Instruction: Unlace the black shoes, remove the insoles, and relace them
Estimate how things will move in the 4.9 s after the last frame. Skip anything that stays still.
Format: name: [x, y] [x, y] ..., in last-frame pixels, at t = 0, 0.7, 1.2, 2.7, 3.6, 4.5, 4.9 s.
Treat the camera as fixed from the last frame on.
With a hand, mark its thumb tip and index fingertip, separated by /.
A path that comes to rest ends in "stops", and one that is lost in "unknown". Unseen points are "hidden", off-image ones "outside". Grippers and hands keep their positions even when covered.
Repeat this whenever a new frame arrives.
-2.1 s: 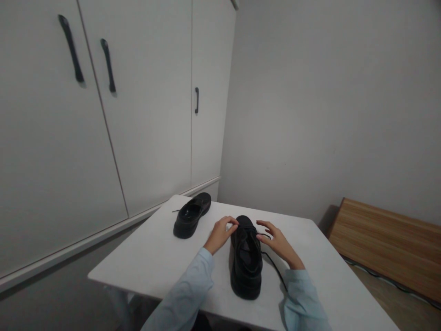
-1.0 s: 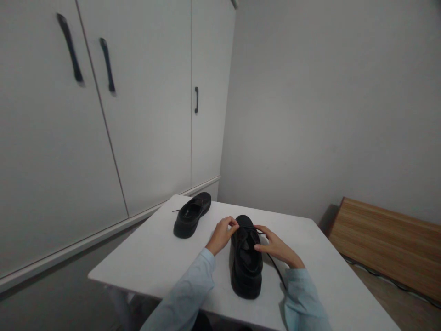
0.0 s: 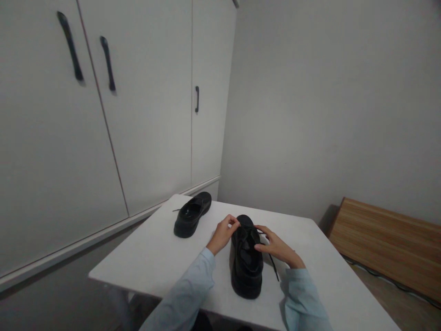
black shoelace: [259, 234] [257, 231] [242, 225] [229, 217] [229, 219] [233, 219] [244, 227]
left hand: [239, 223]/[239, 225] [241, 225]/[237, 216] [241, 226]/[240, 219] [226, 211]/[222, 208] [235, 220]/[232, 217] [233, 218]/[233, 216] [241, 226]/[243, 225]

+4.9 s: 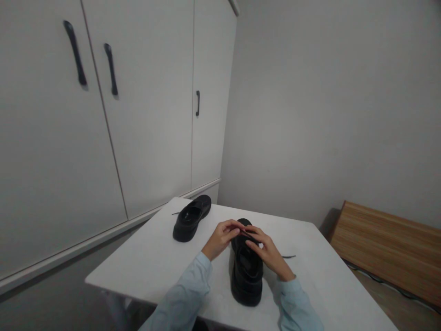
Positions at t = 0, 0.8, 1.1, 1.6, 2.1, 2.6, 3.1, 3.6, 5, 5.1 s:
black shoelace: [244, 232] [236, 232] [239, 232] [248, 236] [265, 226] [266, 237] [265, 242] [262, 240] [261, 238] [258, 236]
left hand: [241, 231]/[243, 229] [236, 235]/[239, 226] [239, 235]/[240, 228] [248, 242]/[244, 236] [238, 225]/[238, 226] [236, 230]/[237, 229] [237, 230]/[238, 229] [236, 228]/[237, 229] [231, 232]/[233, 233] [228, 229]/[230, 231]
right hand: [246, 242]/[240, 233] [242, 244]/[239, 239] [245, 243]/[242, 234] [249, 238]/[247, 237] [275, 222]/[274, 222] [271, 229]/[270, 227] [257, 233]/[255, 228] [250, 243]/[250, 234] stops

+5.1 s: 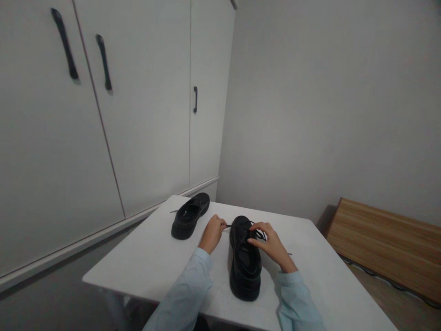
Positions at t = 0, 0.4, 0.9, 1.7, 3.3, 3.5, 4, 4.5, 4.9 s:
black shoelace: [256, 233] [230, 219] [225, 218] [214, 219] [219, 215] [217, 213] [212, 213] [214, 208] [211, 216]
left hand: [226, 226]/[229, 228] [223, 214]/[222, 218] [219, 209]/[219, 212] [202, 204]/[205, 207] [213, 207]/[213, 210] [210, 205]/[210, 207] [201, 203]/[202, 205] [214, 207]/[216, 206] [217, 220]/[221, 216]

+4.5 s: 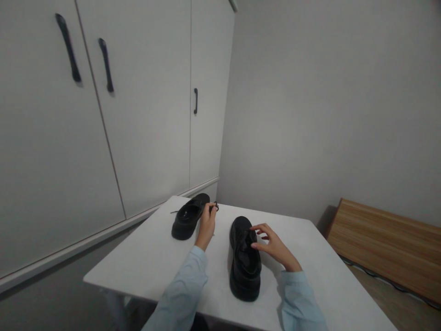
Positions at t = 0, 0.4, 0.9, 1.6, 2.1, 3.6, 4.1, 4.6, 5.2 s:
black shoelace: [214, 209] [211, 217] [210, 220] [210, 225] stops
left hand: [214, 207]/[216, 206] [216, 220]/[221, 217] [225, 229]/[218, 219] [234, 225]/[237, 223] [251, 236]/[253, 233] [251, 264]/[254, 258] [253, 266]/[255, 259] [255, 264]/[255, 259] [251, 255]/[250, 255]
right hand: [252, 244]/[251, 231] [251, 244]/[251, 231] [251, 244]/[250, 231] [252, 243]/[250, 231] [252, 243]/[252, 231] [256, 243]/[256, 231] [256, 243]/[257, 232] [258, 243]/[258, 231] [259, 239]/[260, 230]

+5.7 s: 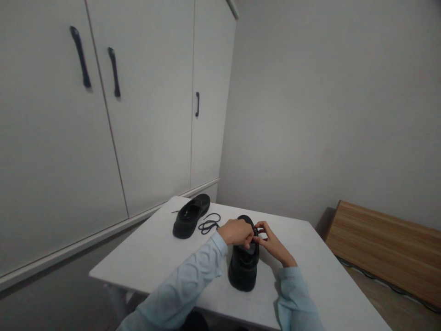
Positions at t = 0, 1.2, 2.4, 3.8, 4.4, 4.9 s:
dark gray insole: [249, 250] [247, 248] [230, 285] [211, 224] stops
left hand: [248, 249]/[247, 246] [241, 248]/[241, 238] [238, 257]/[242, 252] [205, 231]/[207, 227] [231, 233]/[232, 226] [252, 277]/[255, 252]
right hand: [253, 238]/[256, 228] [252, 237]/[255, 229] [256, 231]/[254, 228] stops

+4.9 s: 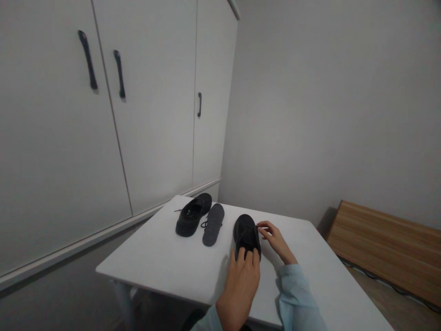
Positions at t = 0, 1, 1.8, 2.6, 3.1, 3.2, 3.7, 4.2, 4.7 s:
black leather shoe: [247, 248] [242, 226] [217, 218] stops
left hand: [254, 274]/[257, 251] [236, 252]/[249, 238] [213, 236]/[223, 223] [214, 235]/[223, 223] [214, 230]/[219, 215] [214, 228]/[218, 214] [236, 227]/[239, 220] [253, 251]/[257, 244] [241, 233]/[244, 229]
right hand: [259, 228]/[257, 226] [263, 236]/[258, 235] [262, 235]/[258, 235] [261, 235]/[258, 236] [261, 236]/[257, 237] [261, 236]/[257, 237] [258, 236]/[255, 237] [256, 243]/[251, 244] [256, 242]/[251, 242]

